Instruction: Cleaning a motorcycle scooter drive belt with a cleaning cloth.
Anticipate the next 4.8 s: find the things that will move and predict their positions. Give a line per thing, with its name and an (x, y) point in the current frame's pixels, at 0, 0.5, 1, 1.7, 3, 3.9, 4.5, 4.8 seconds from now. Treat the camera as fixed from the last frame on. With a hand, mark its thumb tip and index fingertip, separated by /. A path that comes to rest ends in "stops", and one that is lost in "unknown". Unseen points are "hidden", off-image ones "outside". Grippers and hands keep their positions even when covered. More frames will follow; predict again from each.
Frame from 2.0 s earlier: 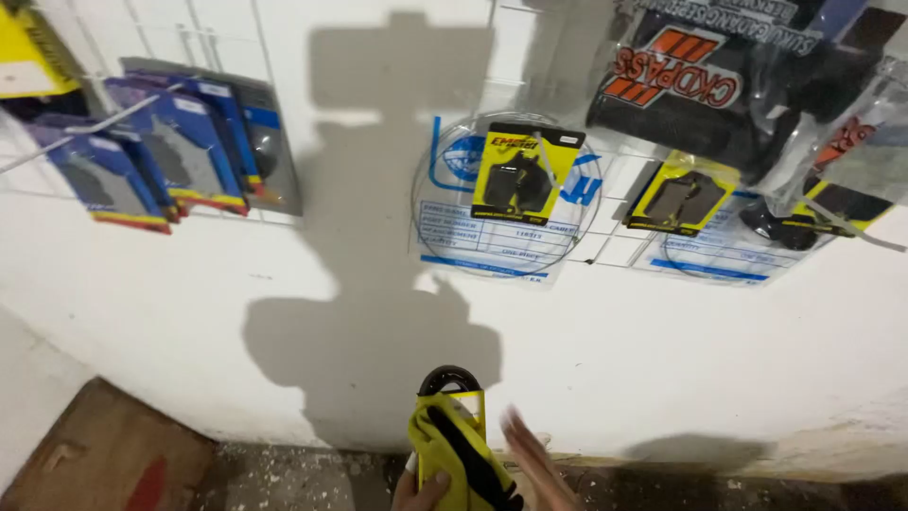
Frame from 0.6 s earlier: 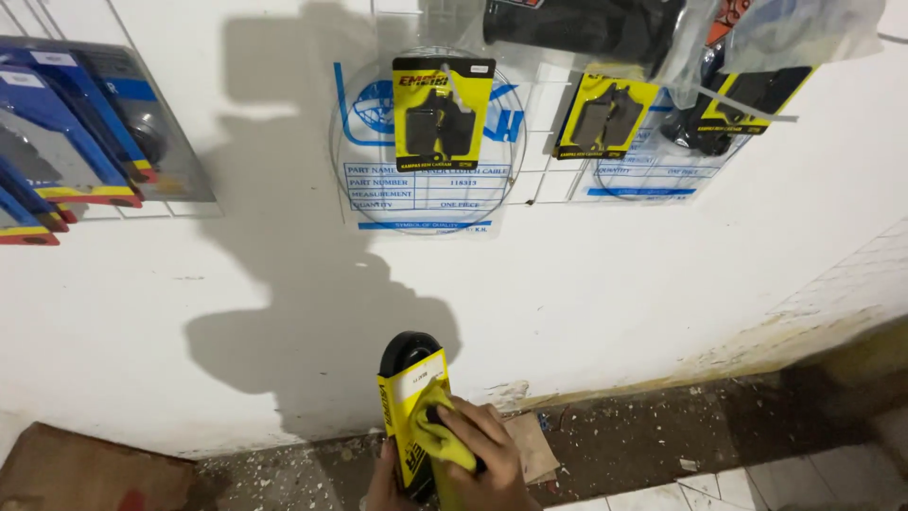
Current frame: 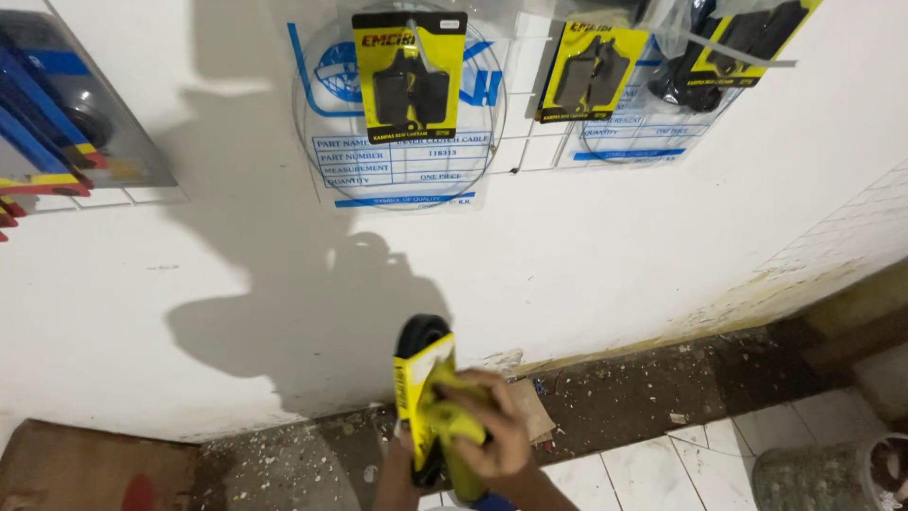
black scooter drive belt in yellow sleeve: (426, 400) (432, 408) (434, 420) (438, 406) (442, 424) (435, 414) (436, 416) (445, 421)
yellow cleaning cloth: (458, 423) (460, 409) (469, 406) (456, 456) (472, 414) (456, 415) (454, 434) (475, 409)
left hand: (407, 435)/(434, 425) (407, 441)/(433, 424) (410, 458)/(436, 472) (423, 453)/(434, 424) (418, 452)/(441, 435) (413, 448)/(424, 428) (417, 450)/(437, 438) (424, 452)/(442, 434)
right hand: (448, 430)/(442, 390) (452, 423)/(443, 382) (469, 406)/(462, 364) (455, 465)/(440, 430) (471, 433)/(469, 384) (451, 433)/(451, 406) (436, 449)/(438, 430) (469, 418)/(473, 385)

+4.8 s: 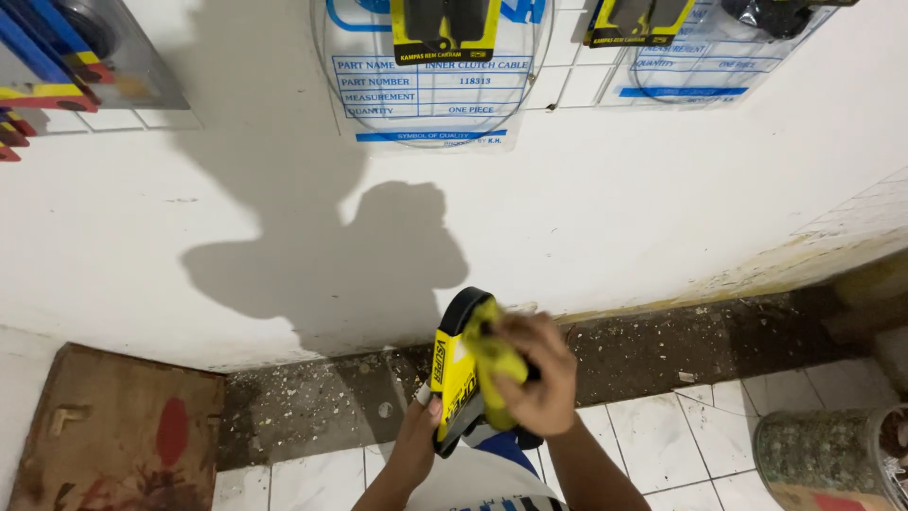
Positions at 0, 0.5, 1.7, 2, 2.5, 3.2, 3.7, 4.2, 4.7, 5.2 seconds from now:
black scooter drive belt in yellow sleeve: (460, 372) (462, 359) (455, 363) (454, 370) (448, 367) (456, 372) (452, 371) (452, 367) (458, 362) (445, 359)
yellow cleaning cloth: (495, 362) (469, 397) (465, 407) (485, 392) (470, 406) (509, 350) (508, 368) (508, 372) (508, 363) (494, 376)
left hand: (438, 401)/(456, 384) (440, 405)/(450, 379) (435, 400)/(459, 395) (431, 405)/(454, 406) (417, 395)/(446, 389) (416, 398)/(448, 390) (414, 402)/(442, 397) (417, 398)/(449, 400) (421, 391)/(441, 388) (404, 389)/(437, 378)
right hand: (488, 371)/(494, 337) (470, 405)/(466, 382) (455, 417)/(461, 399) (471, 400)/(469, 380) (466, 416)/(460, 393) (506, 358)/(507, 326) (502, 381)/(498, 351) (495, 382)/(494, 357) (503, 375)/(500, 343) (488, 385)/(484, 359)

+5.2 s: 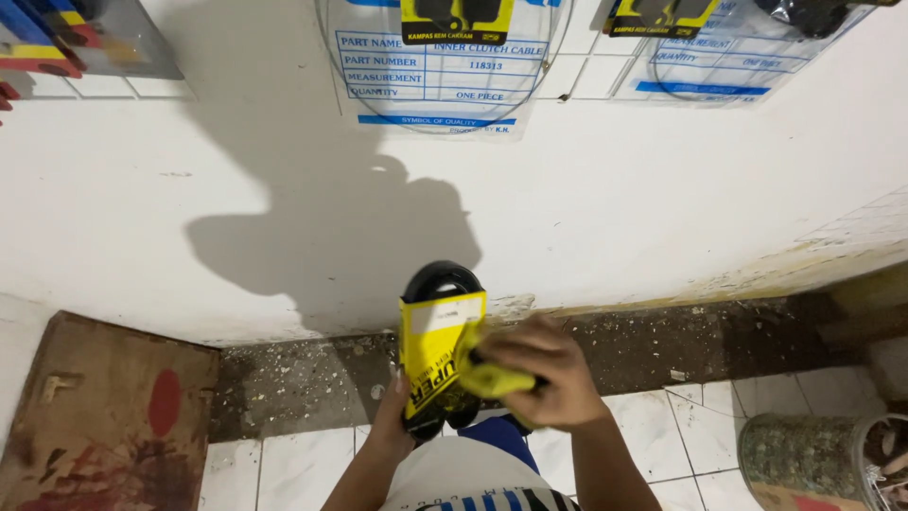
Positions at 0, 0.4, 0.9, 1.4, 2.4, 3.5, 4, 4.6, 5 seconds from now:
yellow cleaning cloth: (492, 372) (508, 346) (498, 349) (496, 338) (492, 348) (515, 331) (505, 360) (522, 344) (512, 370)
left hand: (401, 378)/(434, 369) (406, 388)/(437, 382) (402, 383)/(426, 395) (398, 373)/(423, 383) (387, 371)/(421, 377) (401, 389)/(435, 377) (409, 378)/(442, 380) (409, 383)/(439, 376) (407, 375)/(452, 350)
right hand: (486, 381)/(484, 355) (502, 361)/(505, 322) (494, 353)/(491, 329) (492, 343)/(496, 318) (488, 355)/(484, 329) (515, 340)/(517, 297) (497, 371)/(495, 342) (524, 356)/(522, 311) (508, 391)/(507, 356)

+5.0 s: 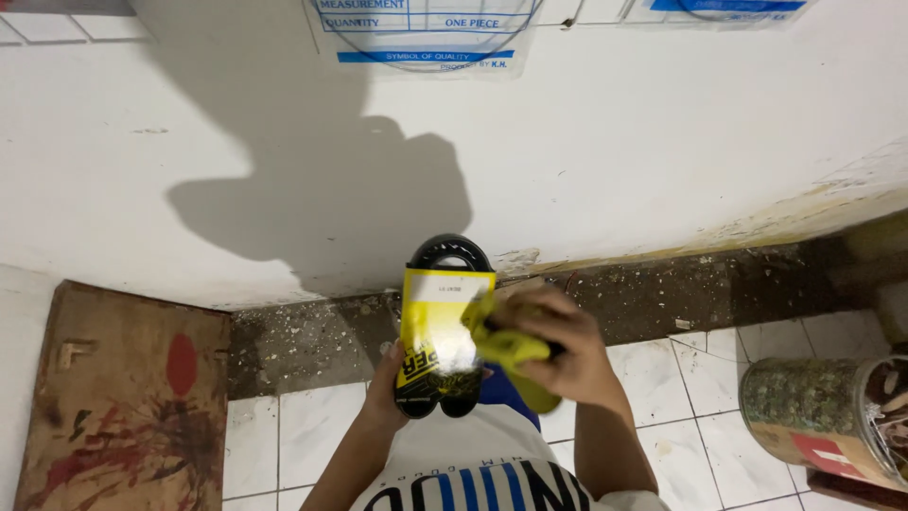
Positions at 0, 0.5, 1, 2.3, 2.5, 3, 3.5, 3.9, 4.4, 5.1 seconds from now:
black scooter drive belt in yellow sleeve: (444, 326) (438, 324) (431, 318) (424, 305) (410, 297) (451, 321) (427, 306) (412, 297) (453, 320) (440, 306)
yellow cleaning cloth: (506, 342) (505, 389) (499, 388) (498, 356) (495, 380) (513, 358) (492, 389) (501, 371) (511, 323) (491, 344)
left hand: (400, 347)/(446, 319) (395, 338)/(432, 328) (393, 339)/(429, 326) (405, 329)/(424, 321) (385, 316)/(414, 309) (432, 339)/(444, 313) (396, 314)/(420, 312) (389, 321)/(398, 304) (436, 346)/(430, 306) (407, 336)/(427, 330)
right hand: (503, 363)/(501, 328) (498, 406)/(491, 373) (491, 406)/(479, 372) (489, 369)/(496, 329) (482, 394)/(480, 362) (503, 365)/(504, 335) (488, 409)/(481, 373) (485, 383)/(488, 350) (504, 323)/(507, 286) (471, 346)/(480, 314)

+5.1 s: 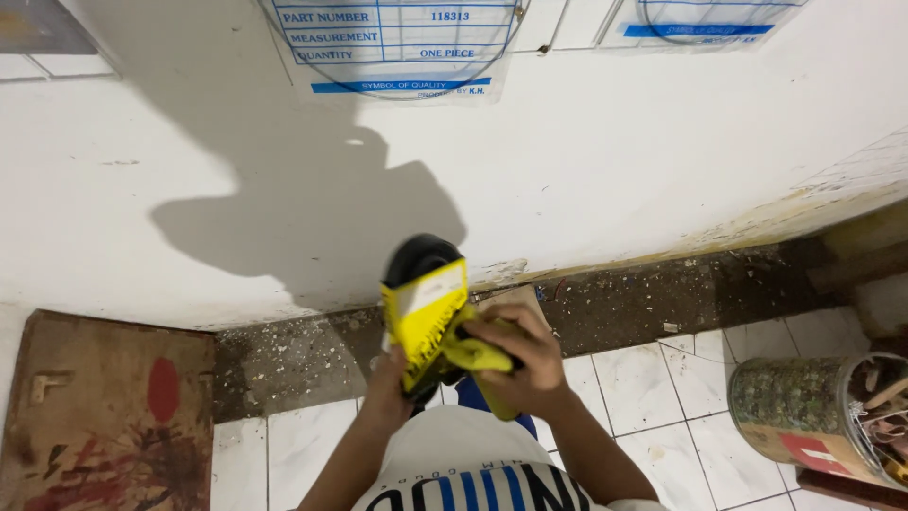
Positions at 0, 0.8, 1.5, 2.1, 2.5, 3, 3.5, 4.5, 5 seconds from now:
black scooter drive belt in yellow sleeve: (428, 318) (439, 328) (452, 338) (450, 333) (423, 317) (458, 351) (428, 322) (450, 350) (441, 339)
yellow cleaning cloth: (480, 355) (478, 358) (493, 352) (488, 364) (456, 415) (498, 347) (473, 386) (515, 321) (499, 356)
left hand: (397, 349)/(416, 343) (416, 353)/(444, 349) (429, 365)/(456, 335) (428, 358)/(459, 344) (385, 337)/(426, 324) (425, 353)/(462, 307) (425, 332)/(398, 280) (443, 361)/(421, 308) (425, 337)/(417, 304)
right hand: (460, 357)/(468, 325) (469, 360)/(470, 325) (483, 356)/(488, 316) (481, 374)/(476, 329) (448, 425)/(437, 393) (496, 347)/(504, 311) (454, 388)/(463, 360) (510, 323)/(517, 281) (488, 361)/(499, 333)

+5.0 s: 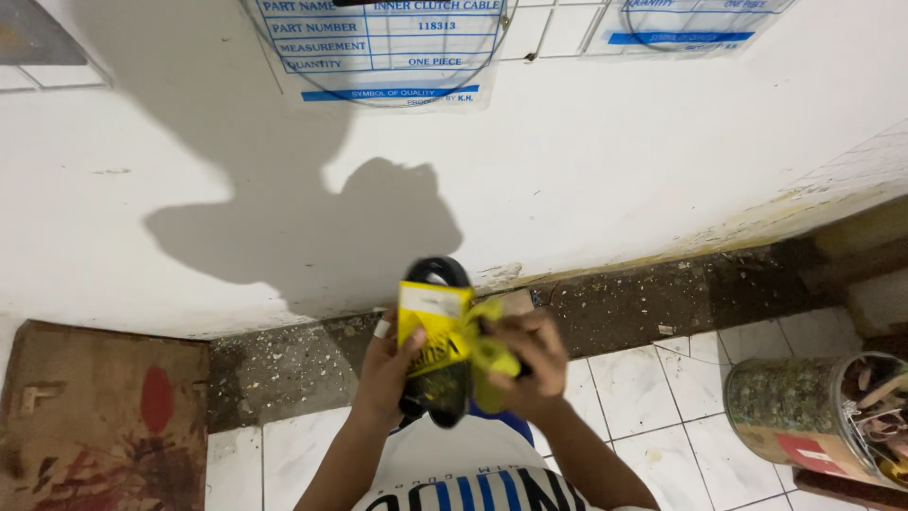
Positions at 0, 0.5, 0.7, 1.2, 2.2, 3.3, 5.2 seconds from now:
black scooter drive belt in yellow sleeve: (436, 339) (403, 301) (393, 301) (451, 335) (449, 342) (403, 323) (421, 319)
yellow cleaning cloth: (492, 355) (463, 394) (461, 390) (509, 304) (487, 329) (434, 410) hidden
left hand: (420, 338)/(412, 305) (376, 317)/(376, 291) (347, 317)/(389, 296) (416, 354)/(440, 368) (430, 359)/(433, 340) (367, 337)/(413, 321) (415, 327)/(418, 285)
right hand: (482, 359)/(493, 332) (463, 407)/(450, 379) (460, 400)/(448, 372) (506, 304)/(519, 268) (484, 325)/(488, 296) (437, 422)/(418, 389) (420, 487)/(416, 474)

